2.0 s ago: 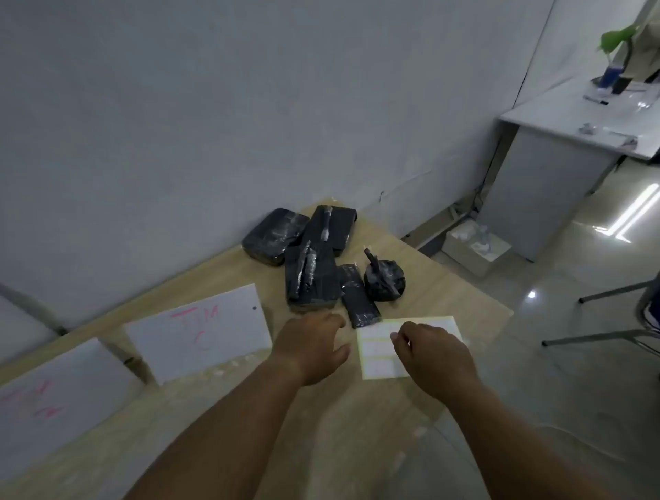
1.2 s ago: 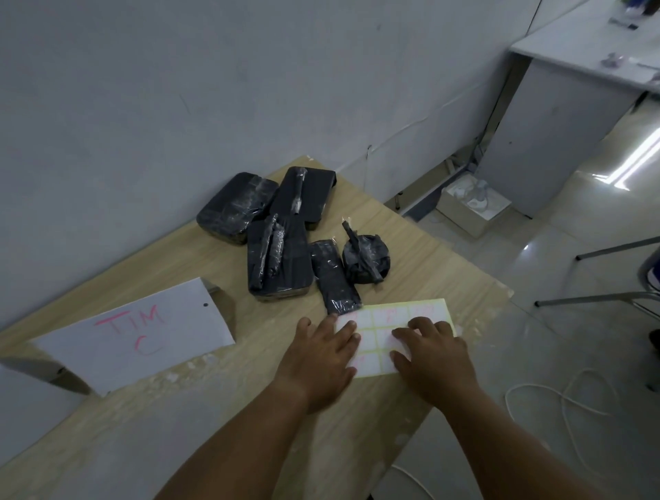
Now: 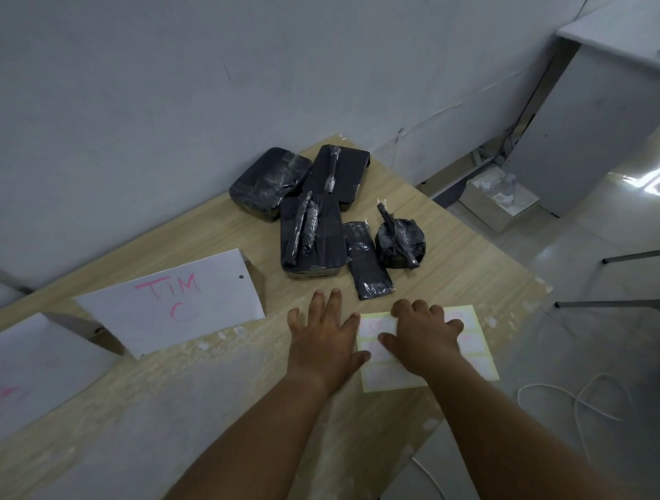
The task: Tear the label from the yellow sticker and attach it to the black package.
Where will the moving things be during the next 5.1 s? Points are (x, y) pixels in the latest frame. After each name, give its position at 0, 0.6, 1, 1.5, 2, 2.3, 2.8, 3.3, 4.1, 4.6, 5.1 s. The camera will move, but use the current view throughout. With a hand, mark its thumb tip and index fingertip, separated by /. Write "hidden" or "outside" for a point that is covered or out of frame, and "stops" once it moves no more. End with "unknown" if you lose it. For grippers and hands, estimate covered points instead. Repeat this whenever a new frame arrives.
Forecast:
left hand: (367, 348)/(354, 309) (368, 348)/(355, 314) (367, 347)/(355, 312) (367, 348)/(354, 312) (369, 353)/(354, 307) (368, 363)/(354, 307) stops
right hand: (379, 328)/(396, 305) (377, 332)/(376, 311) (375, 331)/(372, 316) (377, 333)/(375, 319) (377, 334)/(382, 322) (379, 336)/(398, 312) (376, 333)/(389, 312) (377, 332)/(387, 300) (375, 332)/(379, 305) stops

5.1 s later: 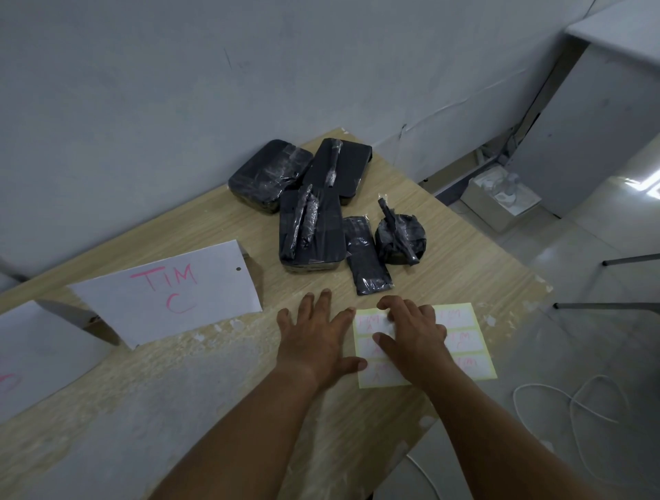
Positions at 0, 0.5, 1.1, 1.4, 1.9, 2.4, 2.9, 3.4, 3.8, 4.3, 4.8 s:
white label: hidden hidden hidden hidden hidden hidden hidden (427, 288) (427, 288) (427, 288) (405, 290)
left hand: (365, 358)/(351, 302) (366, 360)/(351, 302) (378, 357)/(364, 306) (385, 344)/(368, 305) (383, 346)/(357, 303) (387, 342)/(366, 296) (409, 339)/(384, 298) (381, 319)/(362, 298) (381, 315)/(382, 309) (373, 315)/(378, 305) (359, 298)/(366, 310)
right hand: (373, 331)/(379, 302) (375, 331)/(378, 305) (380, 328)/(389, 295) (381, 331)/(384, 295) (409, 325)/(408, 301) (407, 328)/(409, 306) (416, 317)/(420, 307) (419, 313)/(436, 280) (402, 313)/(406, 295) (391, 312)/(396, 303) (392, 314)/(395, 316)

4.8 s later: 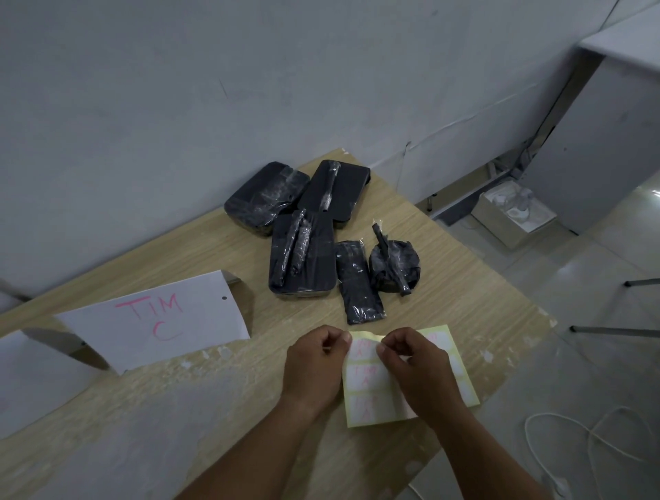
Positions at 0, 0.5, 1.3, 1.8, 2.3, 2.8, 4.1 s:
yellow sticker sheet: (404, 375) (402, 376) (396, 380) (390, 389) stops
white label: (364, 349) (353, 356) (348, 374) (368, 378) (268, 491) (346, 305) (318, 274)
long thin black wrapped stick: (288, 247) (288, 247) (288, 247) (288, 247) (288, 247) (290, 233) (316, 326)
short black wrapped roll: (301, 247) (301, 247) (301, 247) (301, 247) (301, 247) (302, 235) (323, 339)
left hand: (345, 331)/(352, 343) (344, 355)/(347, 320) (348, 372)/(343, 326) (322, 361)/(331, 347) (296, 357)/(293, 372) (313, 265)/(303, 255) (312, 374)/(311, 363)
right hand: (380, 348)/(383, 351) (375, 346)/(378, 348) (365, 364)/(368, 367) (385, 350)/(390, 355) (375, 361)/(380, 373) (389, 296)/(393, 300) (367, 276)/(370, 281)

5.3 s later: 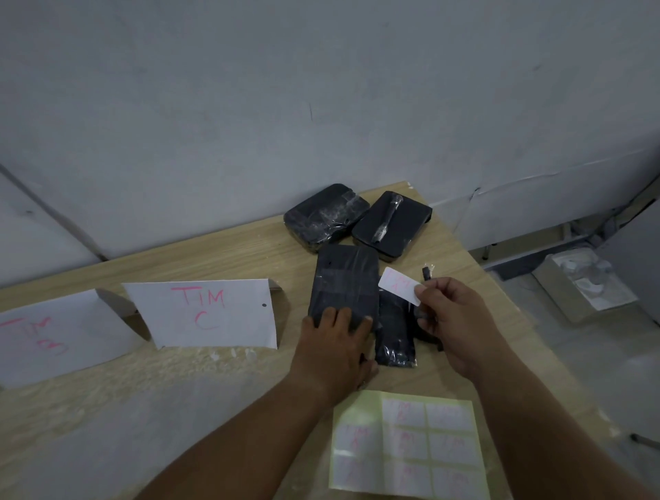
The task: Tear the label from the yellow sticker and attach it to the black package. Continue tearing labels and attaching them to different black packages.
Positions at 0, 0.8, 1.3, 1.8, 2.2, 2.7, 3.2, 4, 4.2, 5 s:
white label: (400, 286) (384, 284) (371, 296) (361, 297) (362, 300) (362, 306) stops
black wrapped box package: (345, 288) (360, 310) (365, 313) (365, 313) (365, 313) (365, 313) (365, 313) (369, 311) (369, 313) (353, 315)
left hand: (374, 354)/(366, 311) (330, 352)/(346, 333) (353, 283)/(353, 296) (346, 288)/(342, 305) (345, 289)/(341, 298) (347, 293)/(339, 300) (334, 289)/(324, 283) (330, 306)/(323, 287) (328, 311)/(320, 292) (359, 375)/(351, 374)
right hand: (414, 286)/(418, 291) (398, 285)/(399, 292) (386, 294)/(388, 299) (375, 289)/(376, 297) (378, 294)/(380, 302) (382, 295)/(384, 302) (394, 283)/(408, 286) (417, 303)/(418, 307) (419, 305)/(415, 304) (411, 354)/(416, 368)

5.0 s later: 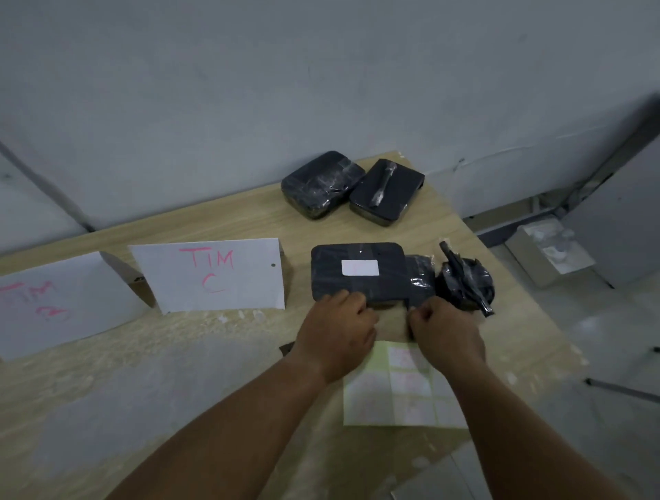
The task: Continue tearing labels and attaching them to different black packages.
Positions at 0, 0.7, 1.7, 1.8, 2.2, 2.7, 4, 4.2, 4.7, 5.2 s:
yellow sticker sheet: (406, 383) (409, 385) (404, 384) (402, 381) (403, 394) (405, 393) (411, 401) (411, 401) (410, 389) (407, 381)
left hand: (370, 325)/(362, 325) (371, 405)/(359, 352) (384, 366)/(380, 334) (380, 371)/(383, 336) (391, 369)/(389, 343) (383, 404)/(368, 348) (377, 378)/(394, 358) (375, 371)/(393, 356) (367, 374)/(375, 339) (359, 374)/(376, 338)
right hand: (415, 306)/(419, 318) (378, 382)/(389, 350) (392, 377)/(424, 344) (390, 377)/(422, 342) (391, 375)/(415, 343) (383, 383)/(414, 343) (390, 364)/(401, 354) (393, 363)/(401, 352) (385, 365)/(392, 354) (399, 358)/(391, 362)

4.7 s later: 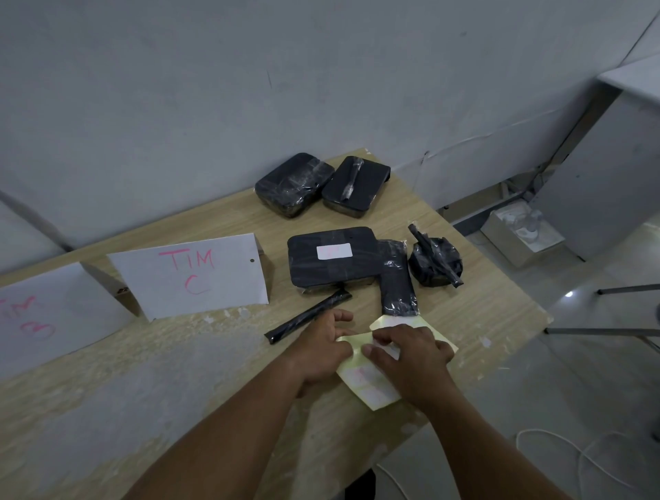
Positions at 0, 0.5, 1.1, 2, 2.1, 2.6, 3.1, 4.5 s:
yellow sticker sheet: (393, 362) (390, 355) (388, 356) (388, 357) (388, 358) (379, 363) (387, 362) (384, 362)
white label: (387, 349) (381, 344) (378, 342) (377, 343) (379, 340) (393, 341) (399, 346) (344, 297)
left hand: (350, 351)/(355, 318) (343, 352)/(356, 317) (339, 349)/(352, 314) (340, 350)/(354, 315) (340, 350)/(355, 314) (326, 336)/(340, 307) (367, 352)/(360, 339) (329, 291)/(333, 299)
right hand: (366, 340)/(373, 331) (378, 332)/(372, 338) (363, 336)/(367, 334) (369, 338)/(371, 345) (372, 337)/(373, 345) (407, 336)/(402, 348) (401, 333)/(396, 349) (360, 296)/(357, 317)

